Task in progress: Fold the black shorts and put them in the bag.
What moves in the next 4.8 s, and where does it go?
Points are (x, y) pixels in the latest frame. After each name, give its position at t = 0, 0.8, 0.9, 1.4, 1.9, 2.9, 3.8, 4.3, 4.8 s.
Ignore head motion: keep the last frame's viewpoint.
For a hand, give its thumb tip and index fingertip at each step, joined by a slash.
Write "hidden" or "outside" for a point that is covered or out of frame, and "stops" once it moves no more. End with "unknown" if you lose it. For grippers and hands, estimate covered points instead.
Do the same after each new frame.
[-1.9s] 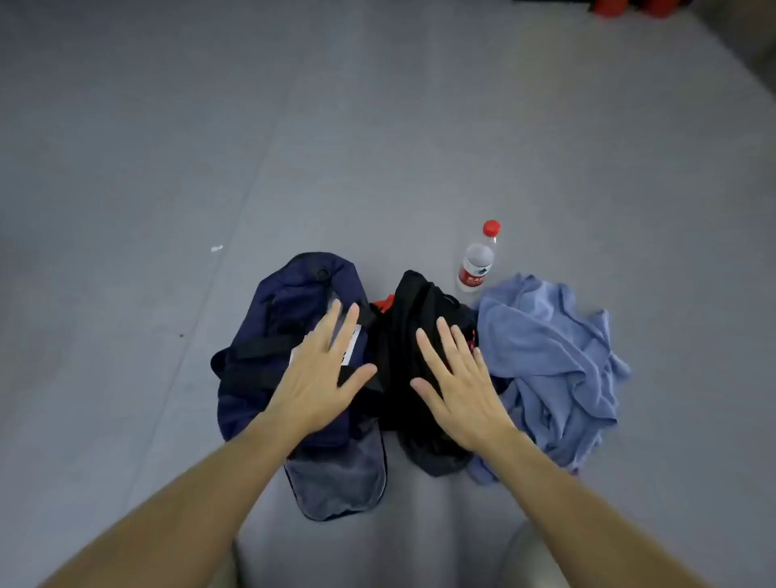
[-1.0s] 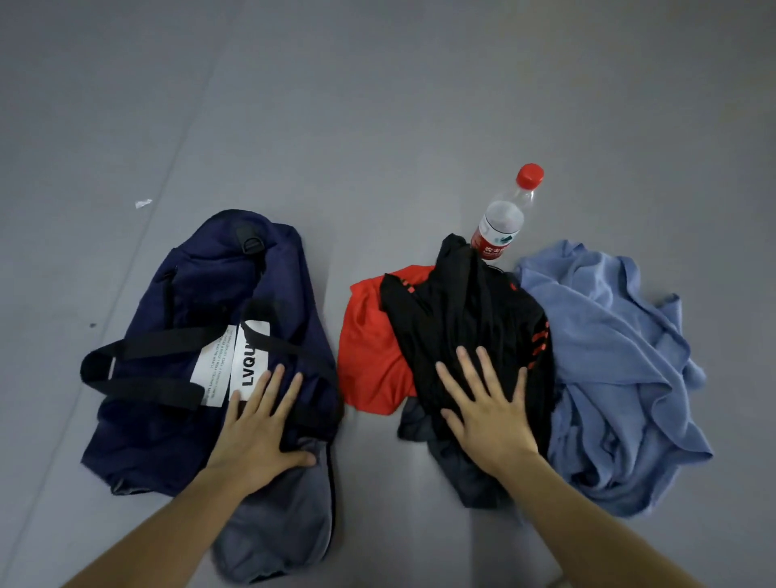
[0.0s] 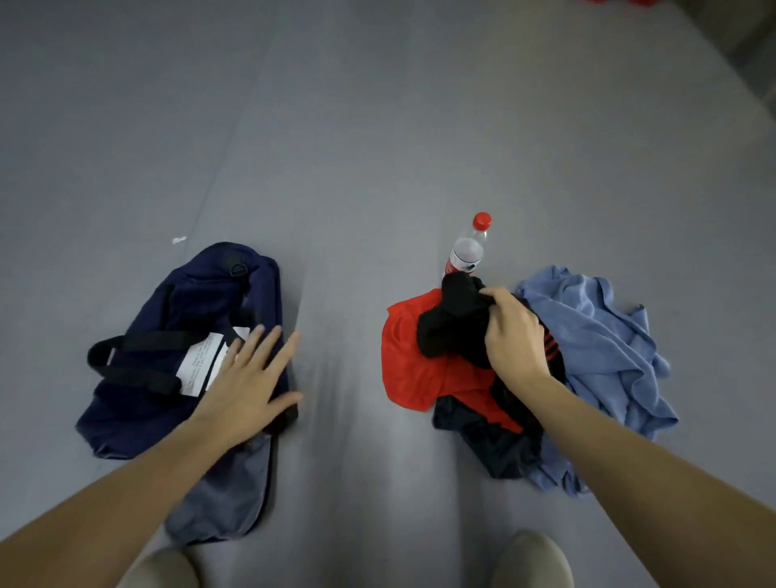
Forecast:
black shorts with red stripes: (473, 327) (294, 479) (280, 482) (314, 377) (261, 468) (279, 448) (251, 470) (258, 448) (199, 451)
left hand: (303, 390)/(293, 330) (227, 340)/(262, 321) (240, 335)/(275, 311) (318, 387)/(279, 290) (231, 323)/(290, 285) (246, 327)/(244, 302) (218, 352)/(241, 358) (193, 375)/(178, 378) (147, 319)/(192, 299)
right hand: (497, 310)/(479, 295) (293, 350)/(274, 280) (214, 430)/(228, 283) (365, 307)/(308, 197) (289, 390)/(263, 269) (285, 382)/(269, 308) (266, 380)/(254, 314) (328, 284)/(318, 275) (231, 424)/(247, 322)

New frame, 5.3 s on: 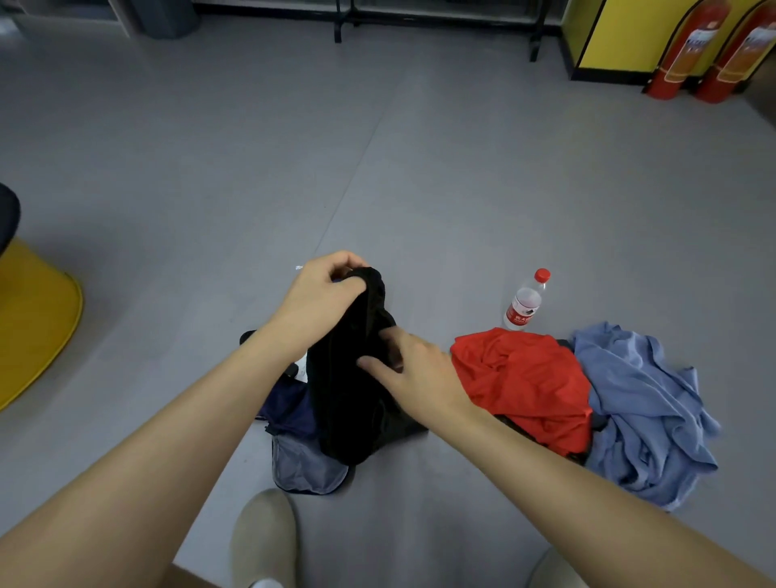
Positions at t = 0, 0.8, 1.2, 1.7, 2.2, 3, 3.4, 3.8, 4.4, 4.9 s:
black shorts with red stripes: (352, 370) (387, 352) (387, 345) (404, 356) (432, 278) (430, 394) (432, 398) (424, 403) (407, 389) (403, 387)
left hand: (359, 282)/(373, 279) (317, 286)/(326, 283) (293, 276)/(321, 286) (325, 316)/(317, 298) (331, 190)/(341, 171) (338, 474)/(347, 455) (412, 480)/(411, 464) (505, 536)/(479, 480) (382, 464)/(376, 430) (372, 475)/(390, 425)
right hand: (362, 359)/(376, 339) (492, 313)/(478, 307) (512, 294)/(493, 290) (490, 330)/(494, 308) (564, 204)/(558, 191) (504, 495)/(480, 487) (489, 397)/(482, 384) (482, 360)/(477, 336) (393, 316)/(398, 297) (425, 508)/(407, 476)

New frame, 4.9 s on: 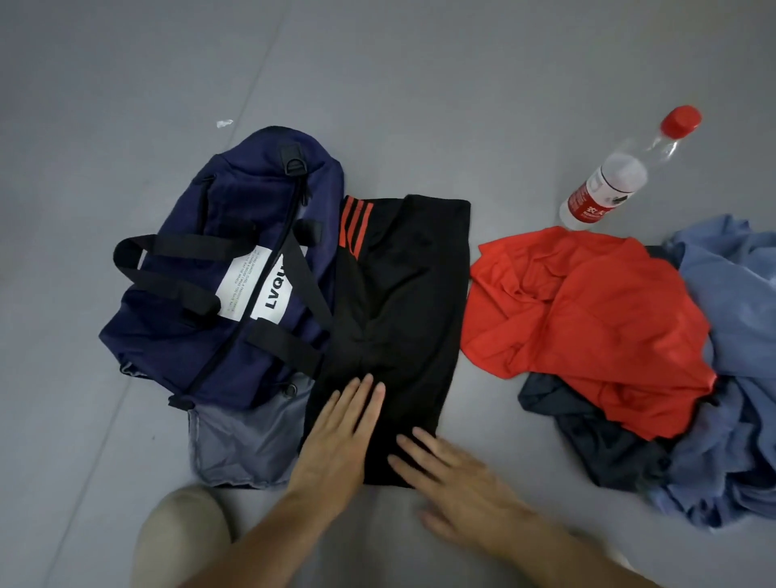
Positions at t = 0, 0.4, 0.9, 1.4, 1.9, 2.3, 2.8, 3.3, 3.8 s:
black shorts with red stripes: (394, 327) (426, 309) (429, 300) (437, 308) (435, 305) (438, 302) (435, 316) (434, 315) (430, 337)
left hand: (347, 459)/(373, 388) (431, 393)/(436, 349) (424, 450)/(421, 382) (420, 382)/(407, 368) (411, 427)/(422, 371) (422, 384)/(419, 367) (420, 381)/(425, 366) (411, 400)/(412, 361) (409, 383)/(397, 358)
right hand: (426, 515)/(400, 463) (481, 462)/(466, 406) (475, 428)/(452, 406) (470, 410)/(466, 367) (464, 427)/(453, 376) (469, 418)/(459, 381) (450, 428)/(447, 375) (454, 425)/(454, 371) (464, 391)/(472, 351)

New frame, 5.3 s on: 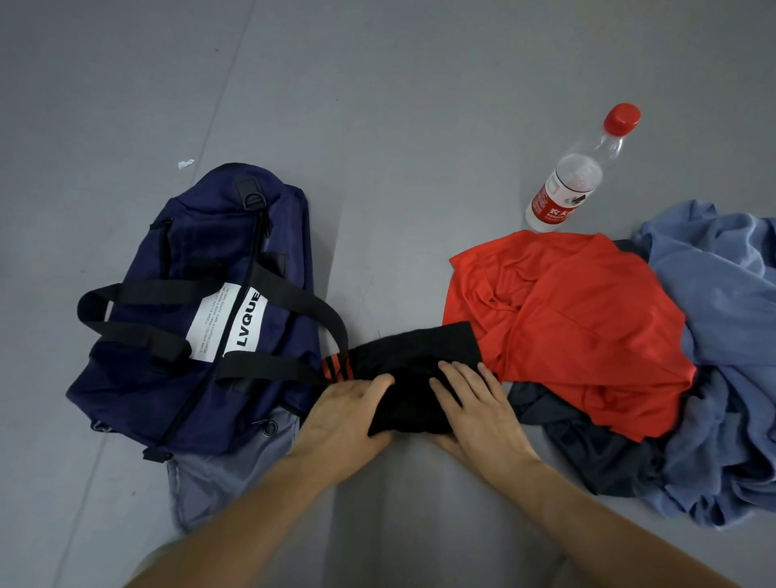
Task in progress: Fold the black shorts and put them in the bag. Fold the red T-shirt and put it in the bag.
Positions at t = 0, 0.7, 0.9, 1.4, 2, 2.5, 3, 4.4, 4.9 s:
navy duffel bag: (206, 323) (206, 323) (206, 323) (206, 323) (175, 330) (170, 332) outside (168, 373) hidden
black shorts with red stripes: (406, 378) (409, 370) (421, 385) (176, 219) (249, 303) (256, 324) (176, 314) hidden hidden
left hand: (388, 426)/(394, 384) (413, 393)/(380, 362) (422, 372)/(390, 350) (175, 230)/(125, 142) (190, 328)/(214, 308) (182, 372)/(185, 307) (48, 346)/(50, 270) (208, 406)/(176, 345) (413, 359)/(442, 296)
right hand: (434, 436)/(436, 380) (433, 394)/(436, 348) (432, 387)/(438, 342) (190, 239)/(214, 156) (274, 292)/(237, 253) (277, 317)/(248, 283) (191, 296)/(171, 255) (316, 383)/(291, 347) (570, 404)/(559, 381)

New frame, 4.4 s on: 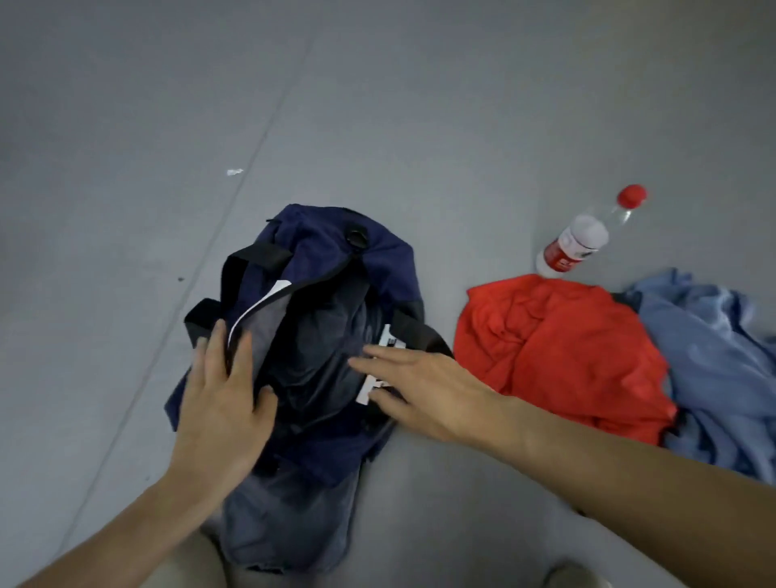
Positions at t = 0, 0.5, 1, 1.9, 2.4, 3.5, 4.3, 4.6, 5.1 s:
red T-shirt with black stripes: (564, 352) (564, 352) (544, 352) (490, 349) (427, 306) (441, 367) (452, 357) (440, 360) (417, 318)
left hand: (264, 395)/(243, 335) (461, 373)/(491, 322) (552, 380)/(572, 345) unknown
right hand: (373, 384)/(351, 350) (575, 435)/(567, 414) (707, 387)/(682, 372) outside (612, 384)/(617, 406) unknown

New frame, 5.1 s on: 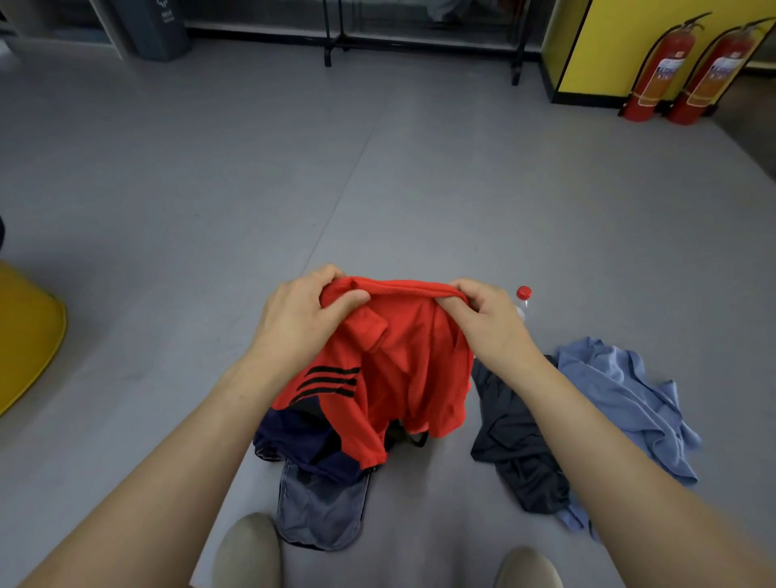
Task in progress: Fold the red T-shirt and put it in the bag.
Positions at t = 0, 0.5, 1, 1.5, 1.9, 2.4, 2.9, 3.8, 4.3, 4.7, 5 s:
red T-shirt with black stripes: (388, 358) (391, 360) (391, 353) (389, 350) (392, 353) (389, 395) (383, 396) (413, 384) (418, 388) (467, 386) (460, 389)
left hand: (364, 286)/(347, 294) (319, 284)/(332, 277) (277, 267)/(298, 259) (258, 259)/(268, 257) (273, 257)/(289, 259) (412, 318)/(396, 305) (392, 318)/(394, 310) (380, 318)/(382, 324) (397, 350)/(396, 353) (456, 378)/(444, 362) (392, 371)/(398, 375)
right hand: (437, 290)/(439, 312) (474, 297)/(466, 294) (513, 298)/(494, 287) (515, 285)/(512, 294) (503, 282)/(510, 298) (402, 324)/(397, 319) (383, 330)/(400, 325) (453, 295)/(463, 308) (447, 300)/(445, 315) (484, 294)/(473, 302) (536, 306)/(522, 303)

